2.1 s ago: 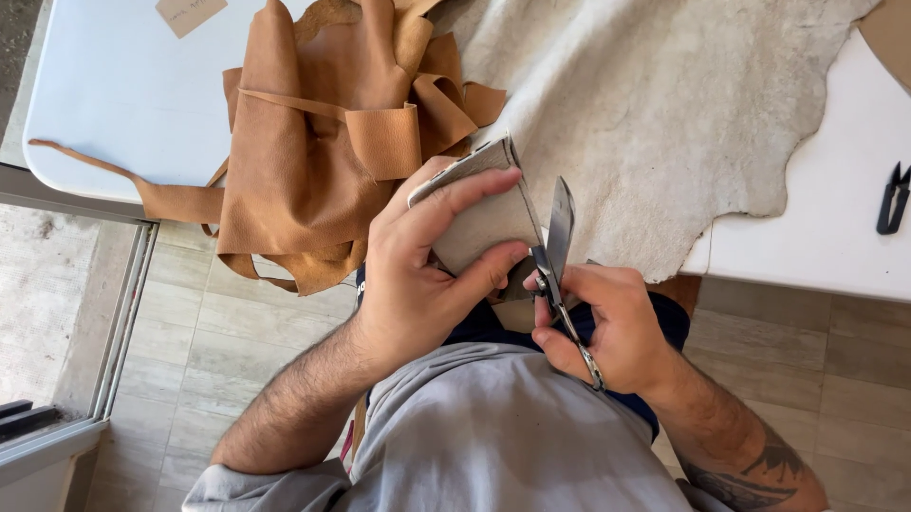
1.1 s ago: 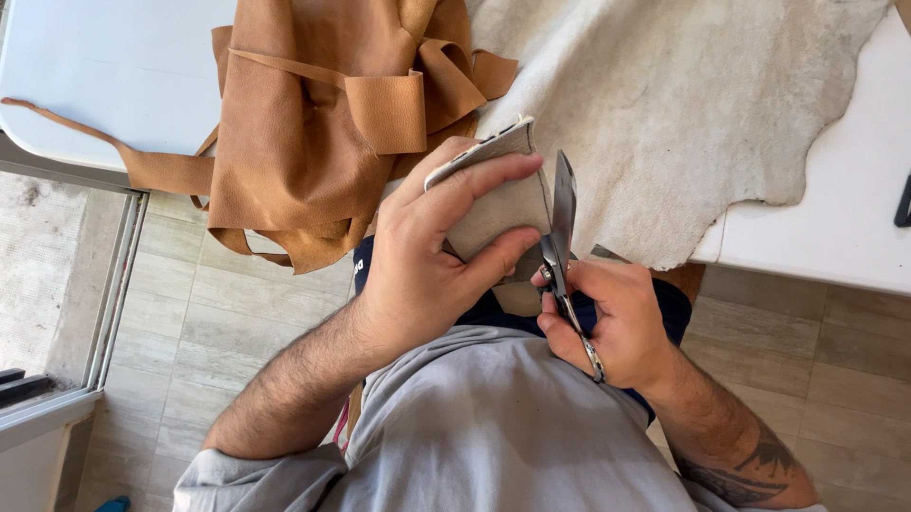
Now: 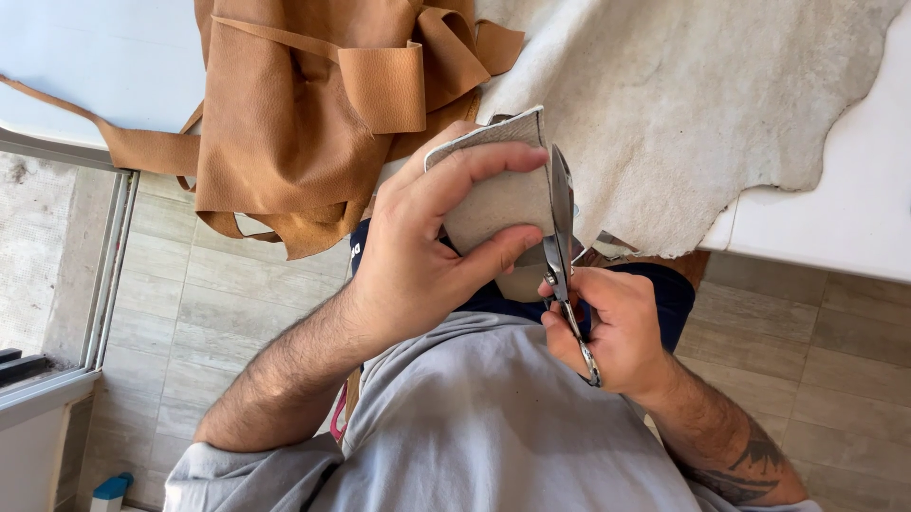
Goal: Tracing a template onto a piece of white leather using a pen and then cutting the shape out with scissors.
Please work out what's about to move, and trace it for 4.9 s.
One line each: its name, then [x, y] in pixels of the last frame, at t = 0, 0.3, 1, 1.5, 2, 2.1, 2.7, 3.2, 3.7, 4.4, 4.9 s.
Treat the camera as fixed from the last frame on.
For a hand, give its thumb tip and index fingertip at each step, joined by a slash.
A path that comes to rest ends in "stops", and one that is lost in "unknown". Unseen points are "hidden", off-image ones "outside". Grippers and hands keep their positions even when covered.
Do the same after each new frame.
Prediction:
large metal scissors with black handles: [559, 265] [555, 268] [549, 272] [550, 275] [547, 278] [547, 278] [545, 278] [548, 278] stops
small leopard-print leather piece: [495, 193] [494, 193] [507, 210] [505, 212] [502, 208] [503, 208] [510, 223] [514, 230] [514, 234] stops
left hand: [543, 228]/[537, 158] [542, 228]/[508, 133] [541, 201]/[498, 133] [540, 208]/[505, 140] [535, 204]/[506, 137] [536, 206]/[508, 139] [531, 188]/[513, 197] [538, 200]/[518, 204] [535, 199]/[515, 209] [538, 206]/[518, 221] [536, 205]/[514, 223]
right hand: [551, 315]/[546, 295] [551, 317]/[545, 298] [537, 318]/[529, 289] [535, 314]/[532, 293] [536, 318]/[531, 303] [536, 318]/[532, 304] [526, 318]/[522, 291] [529, 312]/[536, 305] [529, 313]/[536, 310] [527, 308]/[541, 309] [531, 313]/[546, 313]

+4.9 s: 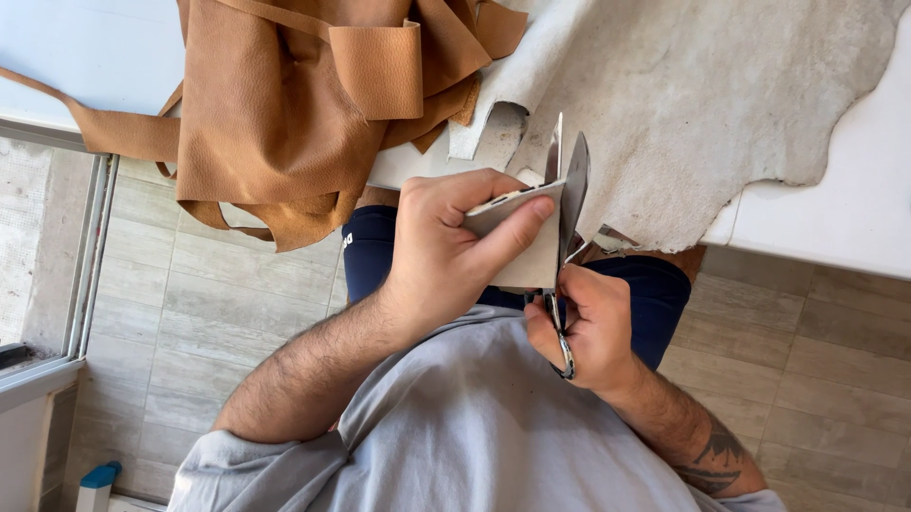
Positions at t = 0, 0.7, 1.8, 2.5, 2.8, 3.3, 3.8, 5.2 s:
large metal scissors with black handles: [558, 273] [561, 262] [561, 247] [749, 84] [737, 87] [730, 85] stops
small leopard-print leather piece: [524, 238] [527, 244] [525, 253] [410, 201] [420, 209] [509, 246] [586, 190] [558, 207]
left hand: [549, 200]/[524, 218] [552, 195]/[540, 206] [546, 201]/[536, 210] [373, 125]/[503, 105] [371, 135]/[521, 100] [497, 169]/[609, 198] [571, 177]/[581, 158] [554, 228]/[539, 164]
right hand: [535, 310]/[550, 309] [530, 298]/[547, 295] [528, 290]/[555, 302] [691, 150]/[758, 101] [711, 149]/[769, 83] [524, 242]/[537, 176] [622, 176]/[644, 151] [614, 211]/[597, 203]

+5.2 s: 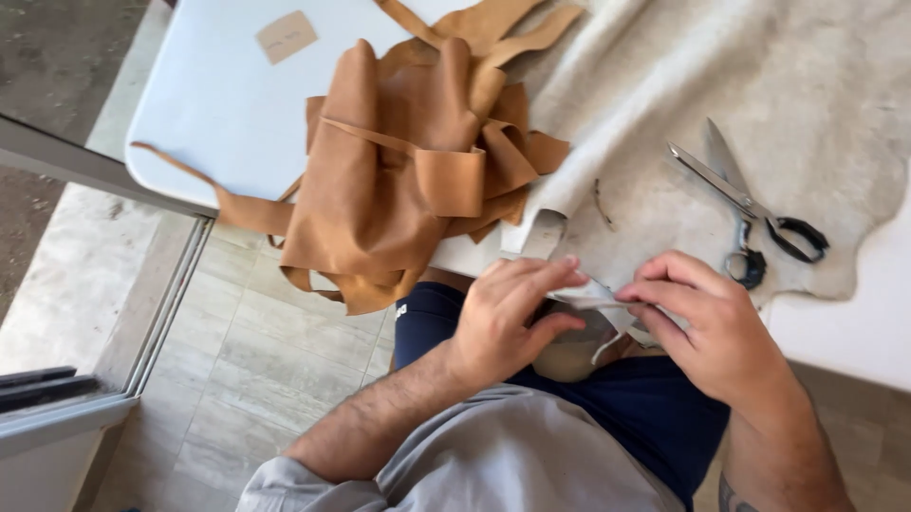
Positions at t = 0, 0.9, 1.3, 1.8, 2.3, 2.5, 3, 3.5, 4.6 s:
small leopard-print leather piece: [587, 296] [251, 95] stops
left hand: [581, 313]/[569, 261] [234, 79]/[220, 52] [468, 34]/[486, 25] outside outside outside outside outside outside
right hand: [635, 303]/[620, 296] [635, 364]/[636, 339] [738, 337]/[739, 326] outside outside stops

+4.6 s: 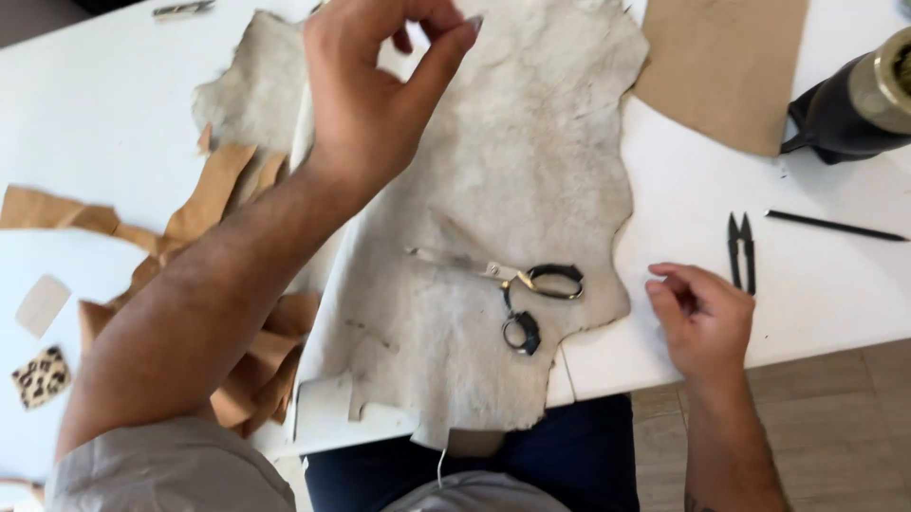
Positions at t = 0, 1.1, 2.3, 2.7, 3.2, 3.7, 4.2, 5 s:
white paper strip template: [463, 28] [431, 462] [502, 319] [505, 307] [496, 317] [491, 337] [487, 340] [480, 339]
large off-white leather hide: [448, 185] [448, 185] [435, 204] [415, 227] [388, 265] stops
left hand: [462, 22]/[449, 39] [360, 475]/[355, 471] [357, 371]/[349, 288] [385, 446]/[379, 390] [342, 419]/[341, 405] [395, 390]/[389, 365] [390, 401]/[405, 382] [466, 482]/[433, 398]
right hand: [654, 280]/[654, 270] [446, 482]/[441, 458] [518, 352]/[514, 325] [516, 349]/[521, 321] [504, 360]/[508, 334] [508, 371]/[503, 349] [502, 367]/[498, 348] [495, 370]/[486, 352]

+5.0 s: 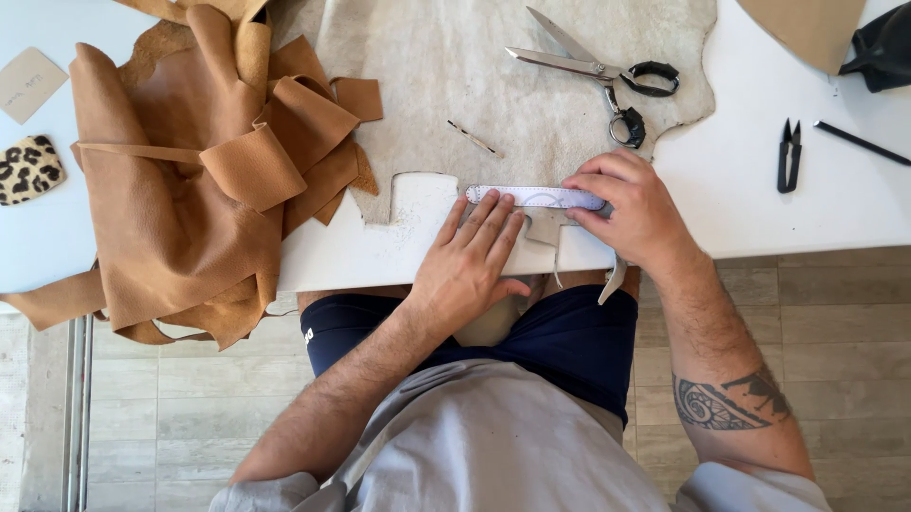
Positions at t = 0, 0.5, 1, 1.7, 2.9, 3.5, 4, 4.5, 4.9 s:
black pen: [864, 144] [864, 144] [852, 137] [888, 104] [541, 147] [526, 140] [525, 139] [519, 142] [483, 142]
left hand: [537, 292]/[519, 210] [542, 302]/[542, 213] [576, 295]/[550, 198] [565, 299]/[549, 198] [553, 284]/[508, 195] stops
right hand: [568, 204]/[566, 182] [603, 202]/[604, 194] [855, 164]/[859, 134] [869, 131]/[889, 119] [535, 176]/[540, 173] [531, 172]/[537, 173] [532, 173]/[538, 172] [530, 172]/[537, 174] [509, 175]/[517, 177]

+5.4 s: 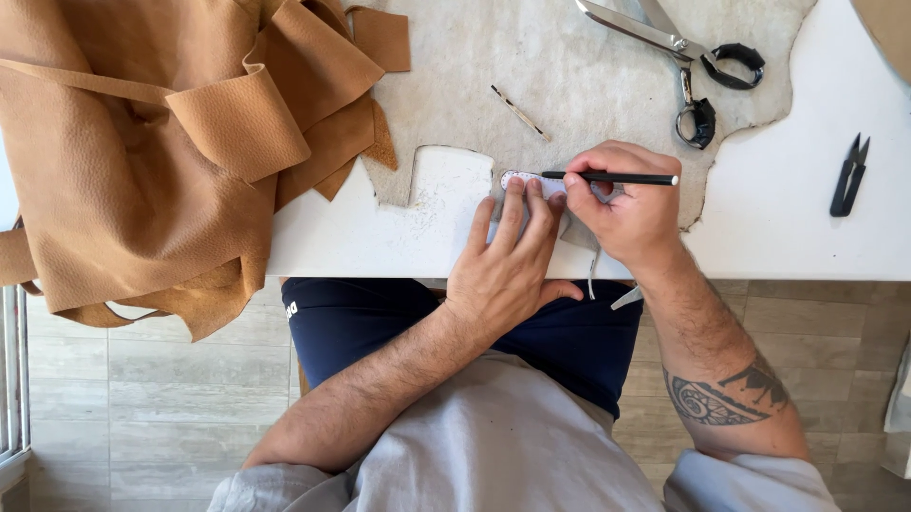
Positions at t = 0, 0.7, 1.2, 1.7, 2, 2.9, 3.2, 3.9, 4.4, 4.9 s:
black pen: [611, 178] [573, 173] [582, 168] [566, 175] [562, 184] [678, 207] [680, 215] [657, 199] [640, 199] [629, 201]
left hand: [589, 298]/[554, 197] [587, 297]/[550, 200] [585, 296]/[549, 199] [585, 295]/[547, 203] [585, 296]/[547, 206] [558, 218]/[544, 200] [541, 184]/[544, 199] [545, 172]/[585, 203] [545, 165]/[576, 205] [534, 163]/[565, 202]
right hand: [562, 166]/[570, 172] [530, 164]/[534, 167] [534, 160]/[543, 165] [521, 167]/[523, 170] [520, 172]/[520, 178] [628, 182]/[636, 183] [630, 202]/[633, 203] [617, 200]/[611, 203] [603, 200]/[599, 201] [590, 198]/[589, 198]

